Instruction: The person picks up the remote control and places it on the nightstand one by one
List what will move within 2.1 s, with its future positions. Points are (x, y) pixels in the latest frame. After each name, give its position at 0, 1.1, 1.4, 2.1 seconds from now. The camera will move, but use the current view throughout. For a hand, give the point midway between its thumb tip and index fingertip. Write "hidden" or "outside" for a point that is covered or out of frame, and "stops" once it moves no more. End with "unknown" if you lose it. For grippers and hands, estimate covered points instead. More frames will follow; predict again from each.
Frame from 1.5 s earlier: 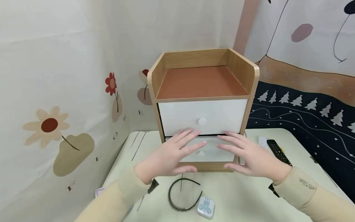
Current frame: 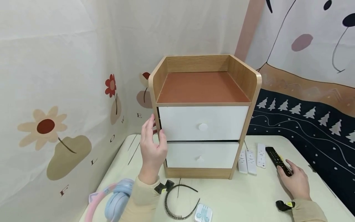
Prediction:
black remote control: (278, 160) (278, 160) (277, 152) (275, 108)
right hand: (281, 163) (278, 163) (277, 154) (280, 118)

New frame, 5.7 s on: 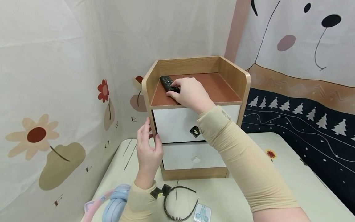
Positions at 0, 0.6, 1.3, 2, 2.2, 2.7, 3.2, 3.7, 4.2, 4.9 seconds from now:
right hand: (164, 91) (166, 88) (191, 97) (252, 117) (254, 123) (256, 139) (253, 152) (251, 160) (251, 162) (253, 157)

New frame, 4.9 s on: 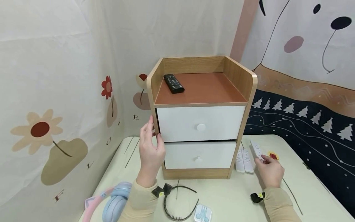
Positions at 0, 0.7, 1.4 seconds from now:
slim white remote control: (257, 151) (255, 120) (267, 80)
right hand: (255, 158) (254, 131) (266, 101)

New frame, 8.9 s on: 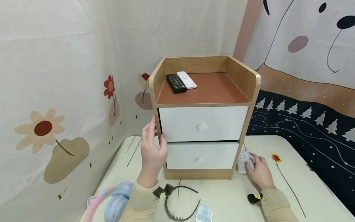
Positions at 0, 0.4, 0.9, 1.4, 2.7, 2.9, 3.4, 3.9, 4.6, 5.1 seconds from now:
white remote control with red button: (250, 160) (250, 160) (250, 160) (253, 155) (266, 111) (272, 99) (283, 77) (244, 82) (216, 85) (210, 87)
right hand: (244, 159) (245, 162) (246, 163) (249, 160) (261, 120) (266, 110) (278, 94) (244, 100) (218, 94) (211, 91)

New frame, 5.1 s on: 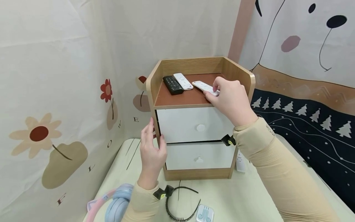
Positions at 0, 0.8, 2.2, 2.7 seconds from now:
white remote control with red button: (206, 88) (200, 85) (195, 81) (195, 82)
right hand: (208, 92) (199, 88) (195, 80) (203, 73)

